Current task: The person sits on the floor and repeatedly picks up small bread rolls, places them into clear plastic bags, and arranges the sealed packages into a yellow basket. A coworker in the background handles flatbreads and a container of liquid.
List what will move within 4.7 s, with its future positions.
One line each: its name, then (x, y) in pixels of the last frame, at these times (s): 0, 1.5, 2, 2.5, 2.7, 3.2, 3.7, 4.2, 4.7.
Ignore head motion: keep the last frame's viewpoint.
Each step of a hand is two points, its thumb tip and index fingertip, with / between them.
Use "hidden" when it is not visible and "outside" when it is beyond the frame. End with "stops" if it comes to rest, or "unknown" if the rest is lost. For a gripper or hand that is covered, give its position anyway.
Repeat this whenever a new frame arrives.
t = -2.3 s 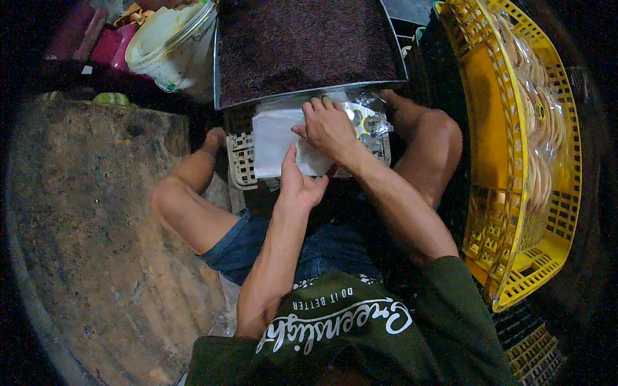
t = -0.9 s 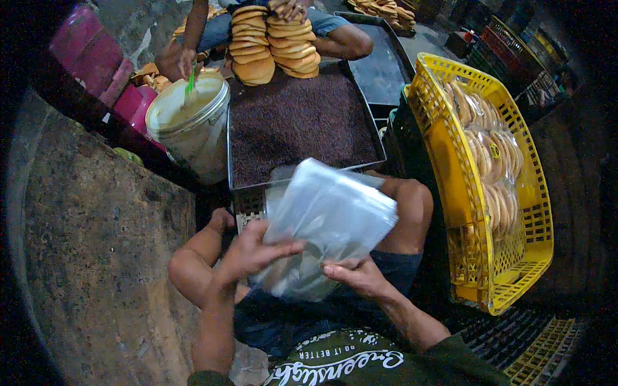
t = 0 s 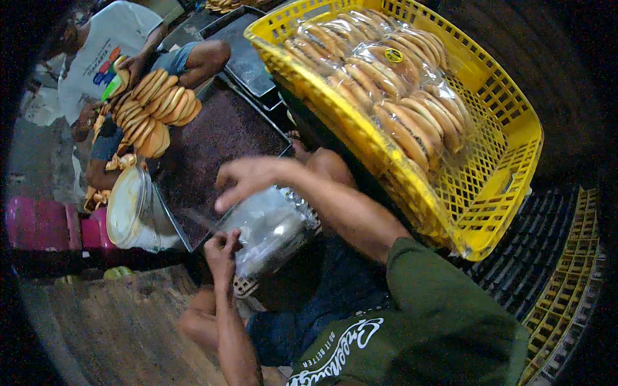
clear plastic bag with sticker: (206, 222) (145, 212) (142, 209) (158, 196) (182, 189) (157, 197) (360, 21) hidden hidden
filled bread roll: hidden (204, 141) (204, 141) (227, 138) (213, 161) (160, 195) (367, 22) hidden hidden
left hand: (234, 229)/(233, 241) (115, 223)/(121, 219) (111, 240)/(119, 228) (120, 227)/(143, 224) (130, 222)/(140, 204) (152, 213)/(164, 197) (249, 223)/(240, 238) (249, 235)/(242, 247) (185, 206)/(208, 210)
right hand: (219, 206)/(221, 190) (242, 130)/(249, 127) (208, 189)/(215, 150) (221, 138)/(225, 128) (204, 152)/(212, 131) (171, 214)/(161, 196) (391, 57)/(392, 26) (266, 60)/(275, 53) (224, 167)/(222, 162)

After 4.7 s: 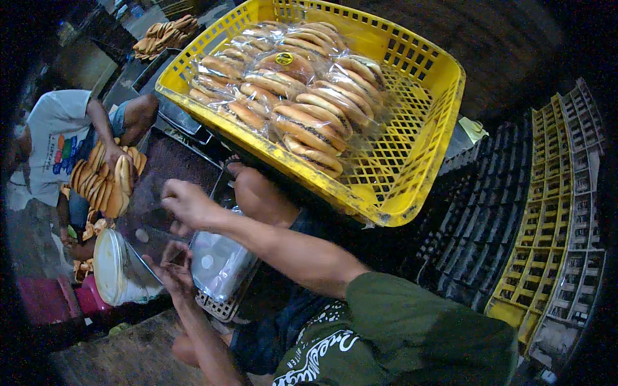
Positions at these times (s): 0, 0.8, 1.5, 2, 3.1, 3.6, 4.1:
clear plastic bag with sticker: (152, 224) (136, 248) (147, 225) (144, 237) hidden hidden hidden
filled bread roll: (123, 176) (123, 176) (152, 215) (142, 244) hidden hidden hidden
clear plastic bag with sticker: hidden hidden hidden hidden hidden (117, 253) (130, 264)
left hand: (151, 247)/(170, 245) (115, 289)/(123, 278) (118, 264)/(125, 245) (136, 254)/(144, 244) (224, 257)/(218, 268) (136, 255)/(153, 257) (110, 282)/(118, 280)
right hand: (167, 204)/(165, 200) (171, 234)/(171, 202) (148, 197)/(153, 184) (144, 256)/(119, 242) (354, 33)/(358, 30) (117, 251)/(116, 245) (158, 221)/(156, 199)

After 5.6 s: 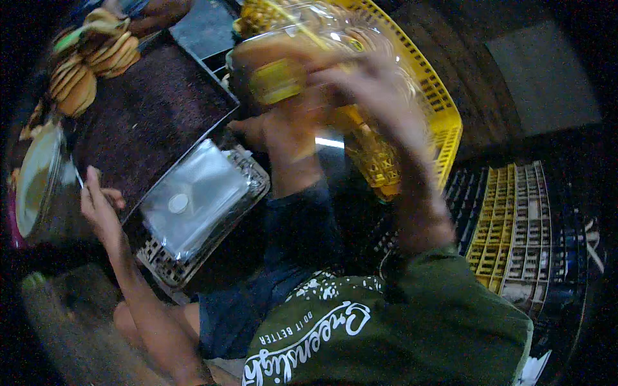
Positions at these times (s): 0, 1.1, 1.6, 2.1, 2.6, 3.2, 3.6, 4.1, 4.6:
clear plastic bag with sticker: (285, 72) hidden hidden hidden hidden hidden (428, 119) stops
filled bread roll: (282, 68) hidden hidden hidden hidden hidden (428, 119) stops
clear plastic bag with sticker: hidden (158, 147) (113, 161) (116, 157) (133, 134) (370, 61) (436, 135) stops
filled bread roll: hidden (141, 107) (141, 107) (196, 104) (128, 134) (370, 61) (435, 136) stops
left hand: (108, 161)/(118, 169) (153, 165)/(171, 184) (58, 197)/(69, 199) (48, 223)/(54, 211) (89, 165)/(99, 147) (128, 156)/(135, 168) (217, 198)/(194, 209) (192, 201)/(182, 211) (159, 168)/(171, 179)
right hand: (332, 80)/(355, 33) (175, 125)/(181, 114) (146, 130)/(157, 107) (217, 84)/(216, 74) (154, 123)/(161, 89) (367, 78)/(399, 38) (452, 91)/(463, 90) (156, 72)/(169, 46) (189, 121)/(184, 112)

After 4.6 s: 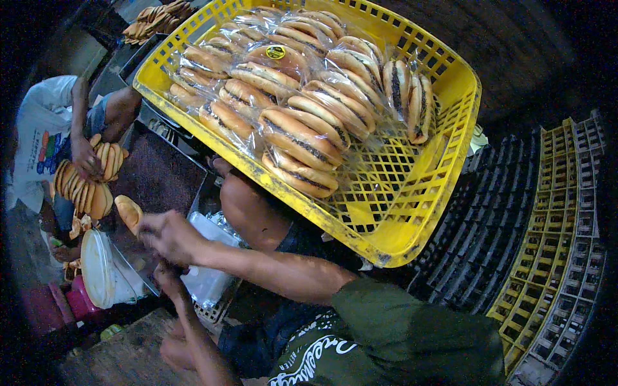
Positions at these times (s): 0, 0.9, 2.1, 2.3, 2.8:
clear plastic bag with sticker: (150, 256) (121, 277) (130, 263) (127, 193) (378, 113)
filled bread roll: (129, 213) (129, 213) (140, 245) (155, 158) (388, 106)
left hand: (159, 259)/(174, 259) (108, 308)/(116, 291) (128, 265)/(132, 254) (113, 288)/(117, 269) (198, 241)/(198, 253)
right hand: (146, 238)/(143, 229) (148, 237)/(144, 200) (152, 271)/(119, 249) (141, 213)/(127, 148) (358, 137)/(393, 95)

